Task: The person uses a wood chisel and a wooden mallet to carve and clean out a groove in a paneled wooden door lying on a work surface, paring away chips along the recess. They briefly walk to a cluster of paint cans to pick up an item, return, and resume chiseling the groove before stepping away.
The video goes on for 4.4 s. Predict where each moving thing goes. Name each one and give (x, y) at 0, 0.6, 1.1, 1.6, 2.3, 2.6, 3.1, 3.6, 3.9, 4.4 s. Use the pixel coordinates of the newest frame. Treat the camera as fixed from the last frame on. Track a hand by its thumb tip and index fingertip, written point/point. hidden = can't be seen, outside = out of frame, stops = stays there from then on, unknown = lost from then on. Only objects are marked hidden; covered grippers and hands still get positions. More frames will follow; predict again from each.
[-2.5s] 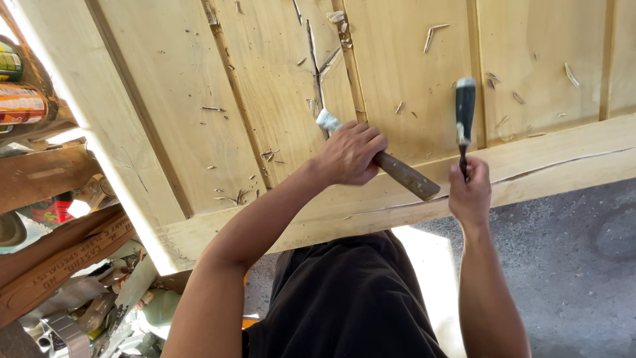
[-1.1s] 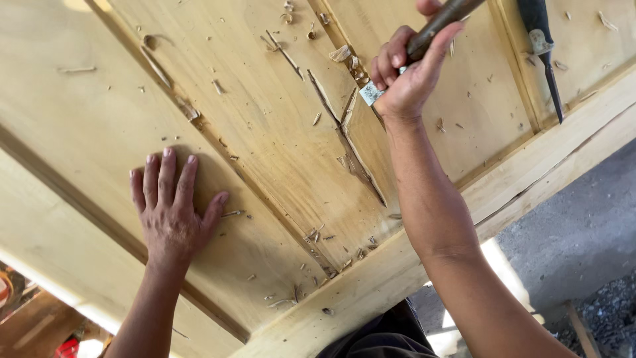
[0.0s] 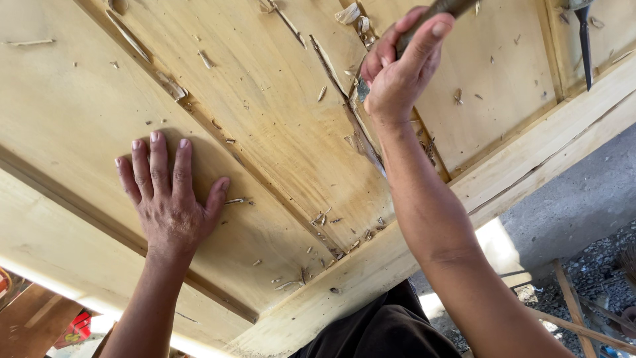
wide chisel with brown wooden handle: (409, 42) (419, 20) (332, 4) (326, 11) outside outside outside (459, 106) (485, 22) (465, 187)
left hand: (224, 179)/(184, 145) (217, 171)/(177, 139) (209, 164)/(172, 135) (202, 162)/(165, 135) (204, 163)/(169, 136) (252, 116)/(251, 110) (244, 96)/(226, 65) (251, 102)/(230, 67) (246, 101)/(228, 68) (388, 187)/(383, 154)
right hand: (446, 34)/(404, 33) outside/(417, 10) outside/(336, 44) (312, 59)/(330, 58) outside outside outside/(427, 10) (434, 69)/(417, 87) (519, 3)/(484, 9) (413, 173)/(444, 162)

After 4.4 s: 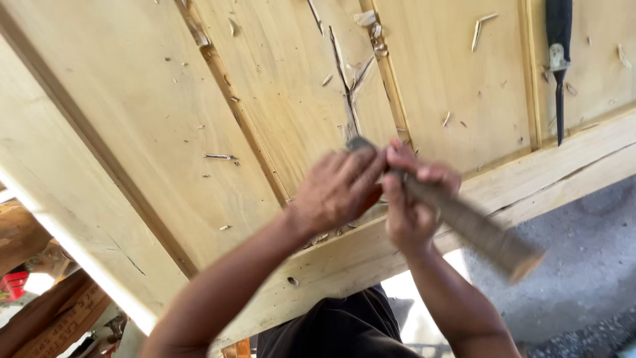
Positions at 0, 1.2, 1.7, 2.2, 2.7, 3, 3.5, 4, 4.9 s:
wide chisel with brown wooden handle: (437, 201) (363, 189) (360, 175) (368, 154) (446, 268) (457, 263) (460, 253) (439, 255) (290, 296)
left hand: (369, 191)/(371, 161) (352, 157)/(370, 138) (345, 148)/(365, 126) (350, 141)/(356, 109) unknown
right hand: (393, 175)/(422, 167) (372, 207)/(374, 169) (370, 196)/(370, 159) (380, 179)/(383, 138) (445, 290)/(454, 256) (458, 287)/(468, 254) (455, 277)/(471, 244) (432, 280)/(452, 247) (391, 247)/(387, 230)

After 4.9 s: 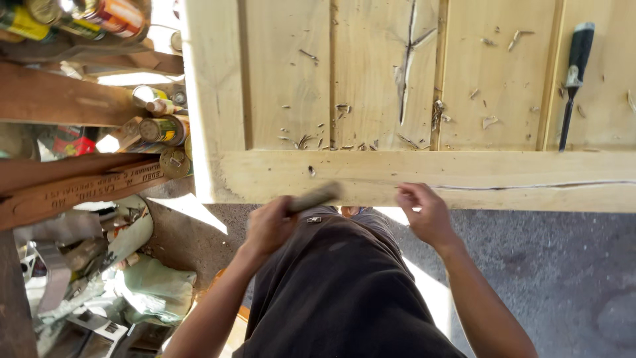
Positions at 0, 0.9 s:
wide chisel with brown wooden handle: (303, 202) (235, 207)
left hand: (297, 212)/(293, 204) (236, 211)/(228, 212)
right hand: (399, 197)/(400, 187) (362, 215)/(364, 208)

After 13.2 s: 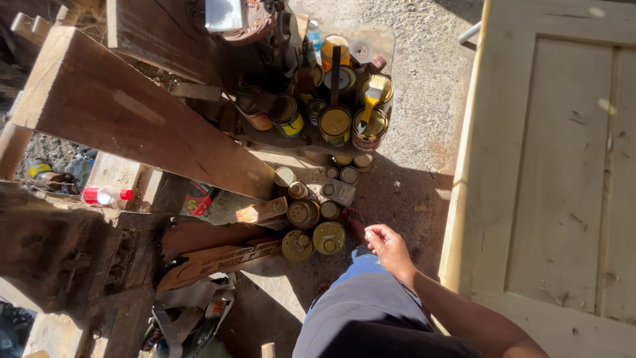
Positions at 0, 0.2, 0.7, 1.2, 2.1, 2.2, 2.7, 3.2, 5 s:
wide chisel with brown wooden handle: (267, 351) (249, 351) outside outside outside outside outside outside outside
left hand: (261, 329)/(249, 318) (268, 325)/(256, 312) outside unknown
right hand: (367, 232)/(363, 230) (382, 272)/(380, 267) outside/(487, 355) outside outside outside outside outside unknown

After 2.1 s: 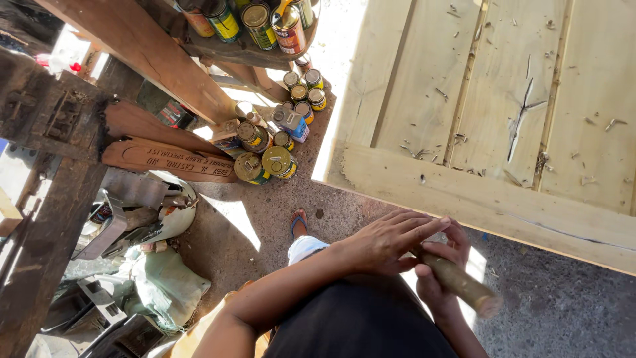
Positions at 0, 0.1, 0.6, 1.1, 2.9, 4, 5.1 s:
wide chisel with brown wooden handle: (439, 266) (443, 267) (353, 220) (240, 279) (259, 246) (332, 189) (402, 186)
narrow chisel with black handle: outside outside outside outside outside (508, 179) (469, 203)
left hand: (417, 261)/(445, 218) (421, 263)/(444, 215) (345, 230)/(348, 214) (252, 279)/(243, 284) (273, 243)/(261, 258) (332, 195)/(329, 184) (414, 183)/(399, 179)
right hand: (418, 268)/(428, 246) (420, 268)/(426, 242) (411, 251)/(416, 244) (452, 319)/(447, 328) unknown

